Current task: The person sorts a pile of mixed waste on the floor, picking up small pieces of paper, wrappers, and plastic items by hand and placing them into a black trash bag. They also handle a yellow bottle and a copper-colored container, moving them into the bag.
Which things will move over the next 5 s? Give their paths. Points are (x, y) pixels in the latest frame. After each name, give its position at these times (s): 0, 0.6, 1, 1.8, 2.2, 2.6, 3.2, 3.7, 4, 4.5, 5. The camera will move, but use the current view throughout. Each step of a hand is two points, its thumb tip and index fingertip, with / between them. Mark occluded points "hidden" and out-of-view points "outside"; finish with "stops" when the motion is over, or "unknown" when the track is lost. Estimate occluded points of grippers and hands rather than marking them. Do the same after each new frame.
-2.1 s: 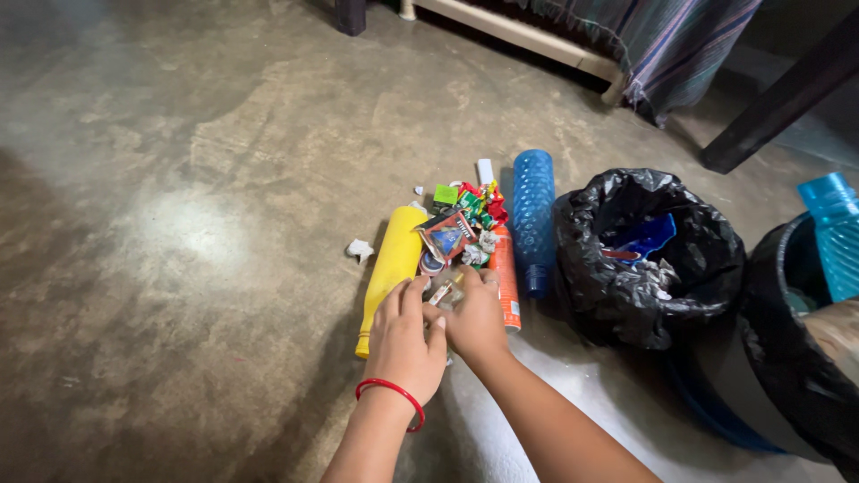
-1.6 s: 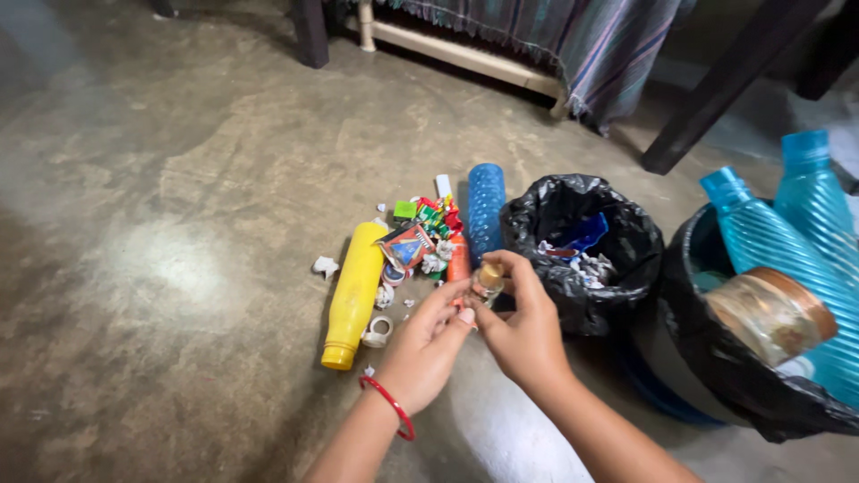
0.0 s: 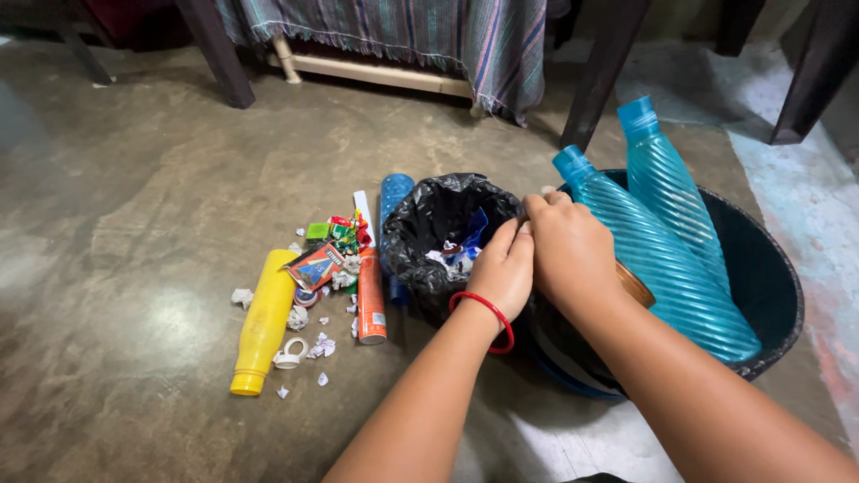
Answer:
small glass bottle with gold cap: (542, 197) hidden hidden (559, 272) (559, 272) (559, 272) (559, 272) (559, 272) (559, 272) (559, 272) hidden
white tape roll: (285, 361) (285, 361) (285, 361) (285, 361) (285, 361) (285, 361) (295, 345) (307, 328) (315, 316) (420, 270) (544, 239)
left hand: (528, 223)/(531, 217) (526, 225)/(542, 227) (525, 239)/(537, 237) (365, 298)/(342, 262) (265, 370)/(253, 316) (242, 392)/(236, 345) (253, 397)/(250, 356) (272, 378)/(264, 344) (308, 359)/(305, 317) (409, 328)/(409, 268) (493, 304)/(495, 245)
right hand: (531, 224)/(532, 206) (533, 233)/(537, 228) (532, 238)/(533, 238) (367, 303)/(362, 272) (283, 368)/(282, 326) (264, 391)/(270, 358) (278, 375)/(277, 363) (275, 356)/(283, 341) (305, 326)/(320, 318) (411, 295)/(427, 283) (531, 252)/(552, 244)

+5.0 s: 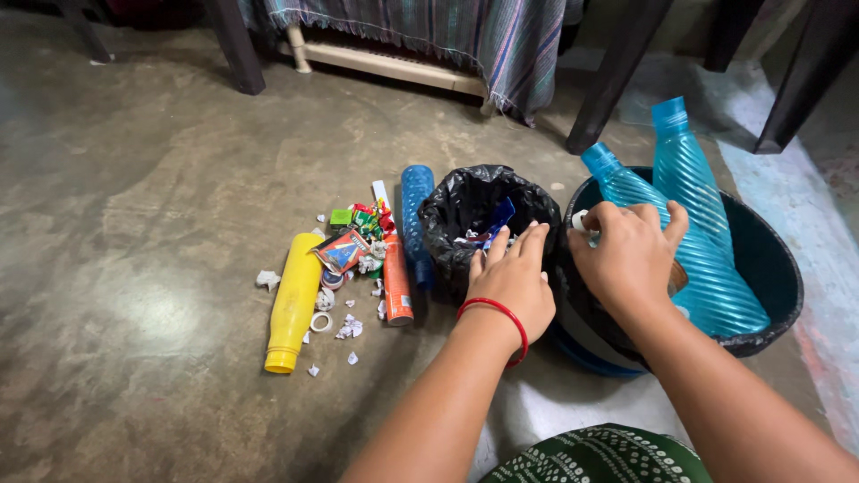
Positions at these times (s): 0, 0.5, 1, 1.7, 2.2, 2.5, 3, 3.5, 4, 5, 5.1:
yellow plastic bottle: (294, 302) (294, 302) (294, 302) (294, 302) (294, 302) (294, 302) (290, 292) (286, 287) (254, 283) (580, 222) (613, 225)
left hand: (540, 277)/(541, 225) (544, 277)/(546, 225) (502, 289)/(498, 236) (316, 340)/(305, 293) (294, 354)/(263, 315) (291, 360)/(255, 323) (295, 349)/(259, 330) (281, 334)/(254, 327) (218, 291)/(170, 284) (512, 245)/(462, 192) (564, 243)/(513, 181)
right hand: (572, 233)/(591, 226) (576, 233)/(597, 218) (545, 240)/(553, 223) (367, 342)/(360, 301) (317, 376)/(296, 326) (305, 371)/(289, 326) (305, 387)/(274, 339) (297, 364)/(277, 328) (279, 333)/(262, 285) (593, 273)/(609, 189) (630, 273)/(652, 191)

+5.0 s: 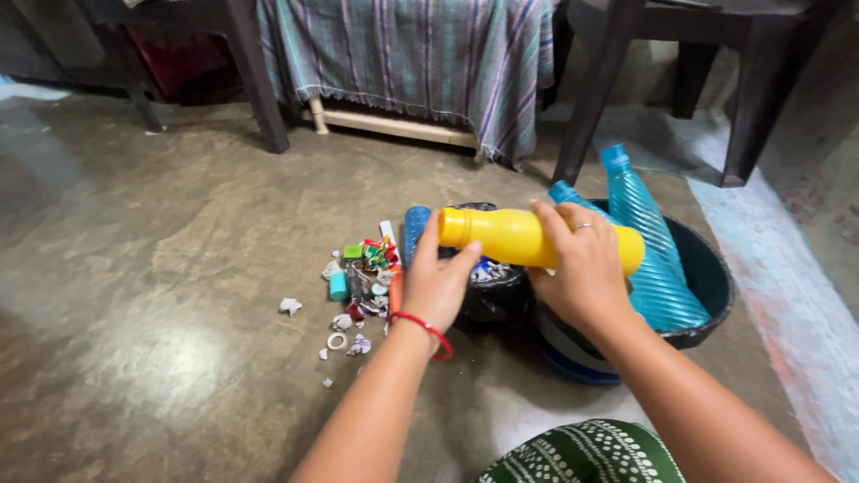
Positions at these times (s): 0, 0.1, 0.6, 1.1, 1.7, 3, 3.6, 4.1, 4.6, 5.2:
yellow plastic bottle: (540, 237) (565, 239) (642, 261) (644, 255) (643, 252) (643, 230) stops
left hand: (477, 250)/(441, 214) (513, 245)/(478, 204) (611, 268)/(560, 210) (619, 280)/(563, 218) (579, 286)/(525, 238) (371, 306)/(343, 263) (332, 349)/(310, 308) (330, 349)/(321, 299) (329, 348)/(320, 306) (331, 340)/(318, 305)
right hand: (535, 268)/(535, 202) (566, 268)/(569, 203) (629, 288)/(666, 231) (632, 280)/(658, 226) (626, 264)/(659, 215) (415, 309)/(412, 259) (375, 349)/(365, 307) (354, 356)/(351, 325) (355, 366)/(342, 342) (368, 352)/(366, 350)

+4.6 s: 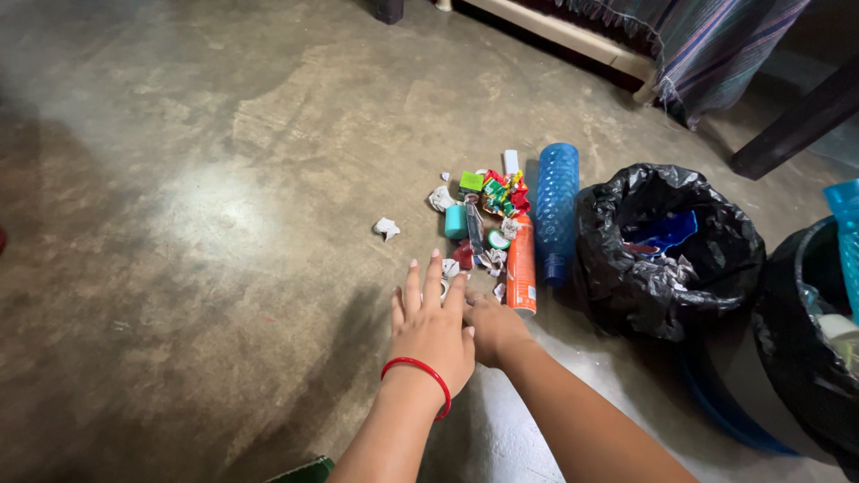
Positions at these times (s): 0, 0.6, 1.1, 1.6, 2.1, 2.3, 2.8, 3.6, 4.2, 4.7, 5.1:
crumpled white paper scrap: hidden (483, 322) (491, 317) (501, 313) (512, 307) (554, 273) hidden hidden hidden hidden hidden
crumpled white paper scrap: (479, 310) (479, 310) (479, 310) (479, 310) (479, 310) (479, 310) (479, 310) (479, 310) (479, 310) (466, 339) (483, 309)
left hand: (467, 332)/(460, 271) (474, 326)/(461, 271) (475, 328)/(461, 275) (473, 332)/(464, 278) (478, 328)/(471, 275) (484, 312)/(482, 258) (487, 308)/(490, 255) (478, 320)/(469, 252) (458, 330)/(460, 274) stops
right hand: (466, 337)/(451, 301) (488, 327)/(483, 322) (489, 337)/(474, 318) (505, 351)/(492, 326) (527, 308)/(512, 300) (569, 279)/(560, 268) (622, 261)/(674, 219) (583, 275)/(627, 218) (487, 341)/(470, 311) (484, 353)/(465, 335) (488, 342)/(480, 336)

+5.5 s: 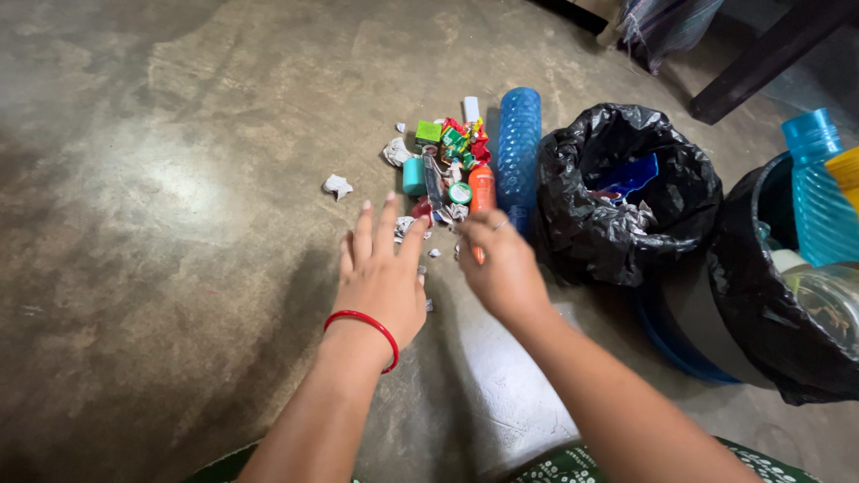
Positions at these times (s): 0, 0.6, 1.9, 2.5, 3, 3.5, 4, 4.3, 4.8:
crumpled white paper scrap: hidden hidden hidden hidden (413, 303) (451, 255) (504, 190) (537, 180) (588, 164)
left hand: (417, 277)/(422, 215) (433, 237)/(441, 178) (418, 273)/(420, 197) (403, 297)/(410, 240) (404, 301)/(410, 259) (410, 287)/(416, 233) (430, 250)/(423, 185) (439, 242)/(427, 175) (443, 238)/(429, 167)
right hand: (463, 245)/(461, 231) (568, 180)/(569, 168) (477, 257)/(493, 203) (429, 319)/(413, 286) (438, 319)/(419, 305) (446, 296)/(440, 291) (498, 210)/(501, 195) (545, 200)/(590, 150) (543, 208)/(604, 162)

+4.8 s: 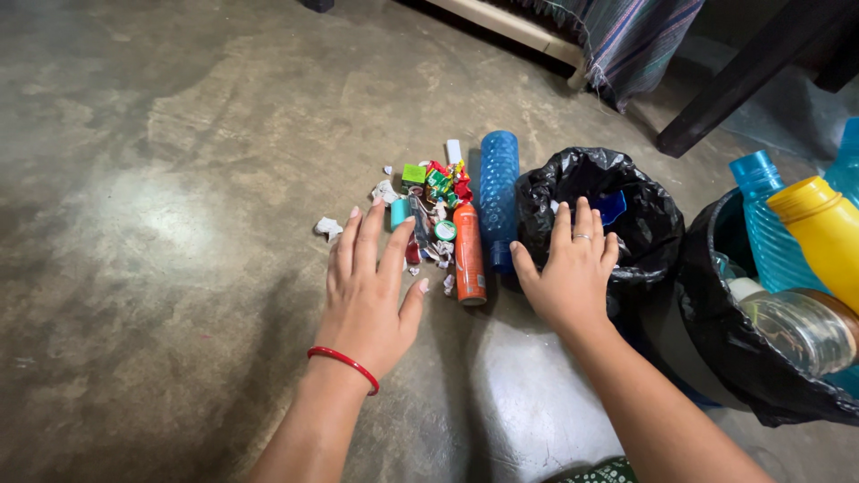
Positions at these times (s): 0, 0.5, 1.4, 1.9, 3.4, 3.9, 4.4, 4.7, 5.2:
white plastic ring: (383, 286) (383, 286) (383, 286) (383, 290) (447, 245) (616, 236) (793, 262) hidden hidden
left hand: (421, 283)/(405, 220) (408, 286)/(389, 232) (376, 314)/(363, 276) (377, 316)/(365, 279) (417, 261)/(412, 208) (522, 305)/(525, 246) (711, 338)/(727, 279) (743, 350)/(773, 291) (715, 349)/(747, 287)
right hand: (516, 248)/(568, 204) (455, 277)/(475, 219) (402, 317)/(389, 277) (406, 317)/(391, 290) (443, 269)/(449, 254) (593, 263)/(604, 249) (745, 279)/(754, 272) (737, 292)/(757, 264) (716, 294)/(744, 250)

